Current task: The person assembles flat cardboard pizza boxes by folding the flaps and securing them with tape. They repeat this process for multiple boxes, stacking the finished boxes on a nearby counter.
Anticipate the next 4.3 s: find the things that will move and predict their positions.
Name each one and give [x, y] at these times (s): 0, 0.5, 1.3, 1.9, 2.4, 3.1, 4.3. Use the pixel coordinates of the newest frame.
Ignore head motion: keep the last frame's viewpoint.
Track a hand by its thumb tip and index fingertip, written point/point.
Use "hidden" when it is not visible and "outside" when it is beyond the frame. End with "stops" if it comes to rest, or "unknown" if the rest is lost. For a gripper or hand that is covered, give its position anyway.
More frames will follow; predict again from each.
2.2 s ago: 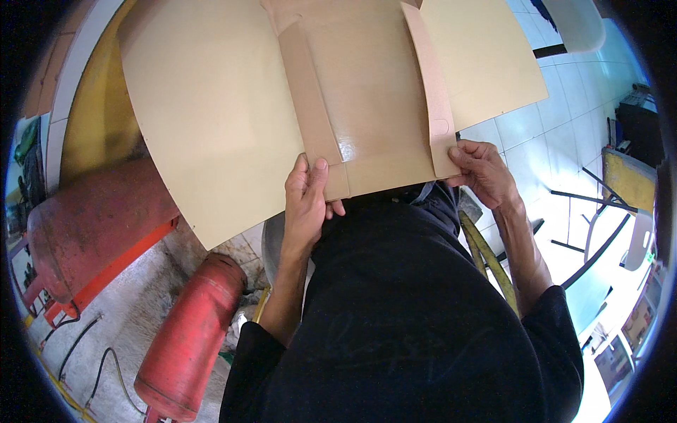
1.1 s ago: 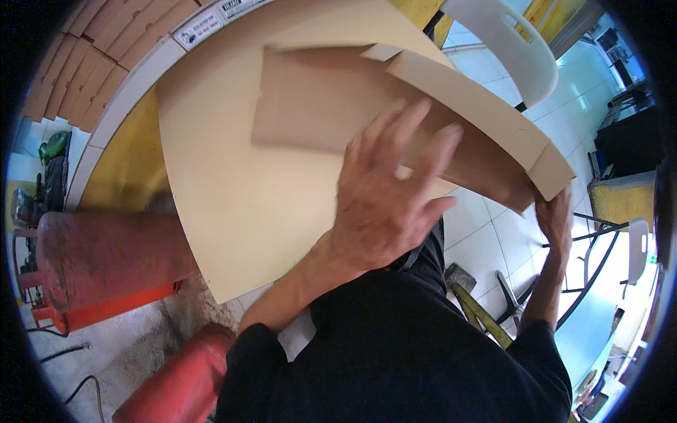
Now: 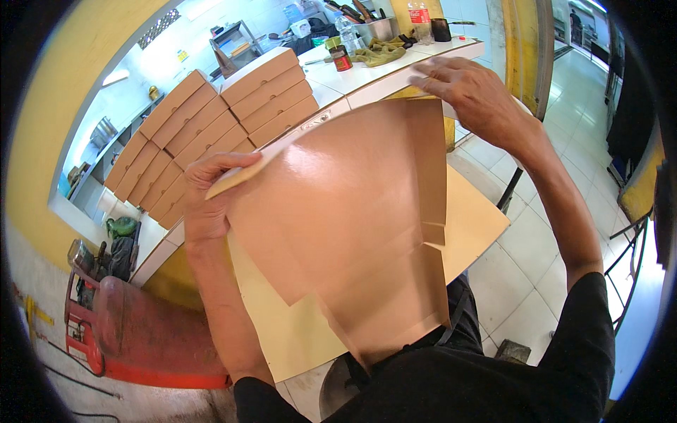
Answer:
brown cardboard pizza box blank: [349, 227] [371, 252] [356, 256] [331, 243] [330, 242] [364, 256] [381, 250]
left hand: [252, 174]/[249, 158] [312, 173]/[314, 160] [283, 213]/[270, 223] [221, 193]/[206, 209] [224, 271]/[230, 272] [426, 275]/[421, 273] [468, 243]/[458, 248]
right hand: [447, 88]/[416, 76] [328, 171]/[340, 166] [369, 198]/[376, 189] [428, 107]/[427, 106] [455, 221]/[451, 199] [481, 249]/[479, 243] [462, 260]/[471, 250]

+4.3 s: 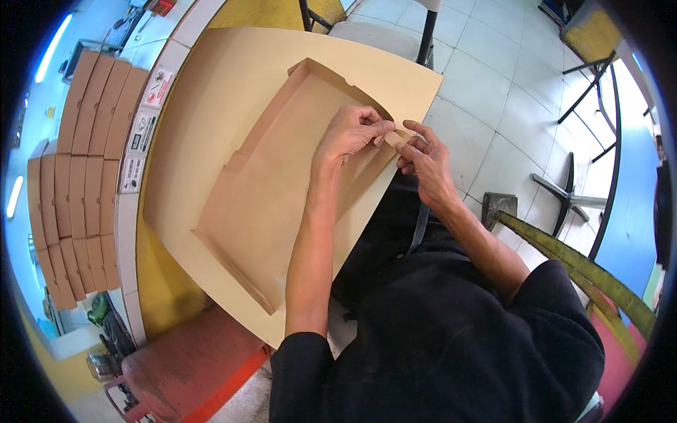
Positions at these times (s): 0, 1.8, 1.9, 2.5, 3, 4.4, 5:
brown cardboard pizza box blank: [291, 180] [310, 149] [311, 143] [283, 151] [282, 158] [282, 163] [289, 192]
left hand: [394, 123]/[385, 133] [399, 246]/[399, 229] [394, 244]/[389, 224] [375, 212]/[370, 222] [351, 204]/[347, 212] [356, 214]/[350, 209] [301, 293]/[281, 275]
right hand: [397, 145]/[403, 126] [432, 132]/[431, 113] [430, 138]/[428, 123] [385, 182]/[392, 180] [368, 207]/[364, 185] [360, 207]/[354, 177] [428, 135]/[401, 112]

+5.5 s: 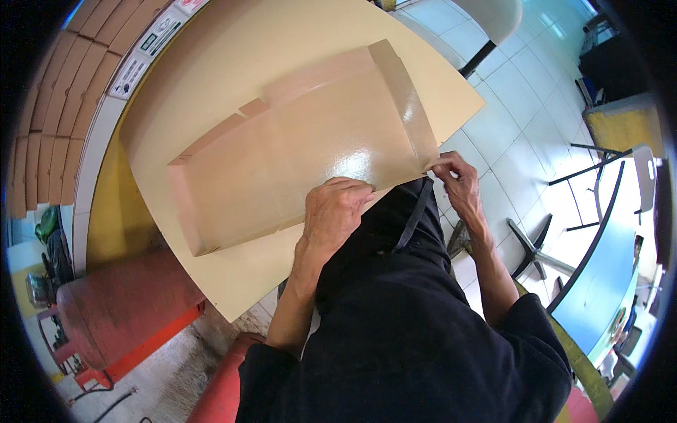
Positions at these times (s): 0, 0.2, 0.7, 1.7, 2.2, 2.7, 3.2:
brown cardboard pizza box blank: [301, 153] [299, 148] [306, 145] [304, 144] [301, 143] [340, 139] [307, 108]
left hand: [373, 197]/[369, 191] [376, 192]/[372, 181] [429, 146]/[419, 145] [423, 128]/[413, 134] [416, 132]/[410, 135] [408, 247]/[416, 242] [401, 217]/[394, 206]
right hand: [435, 171]/[432, 164] [440, 165]/[430, 151] [411, 163]/[429, 140] [422, 150]/[431, 136] [445, 134]/[447, 128] [469, 131]/[484, 114] [392, 182]/[391, 173]

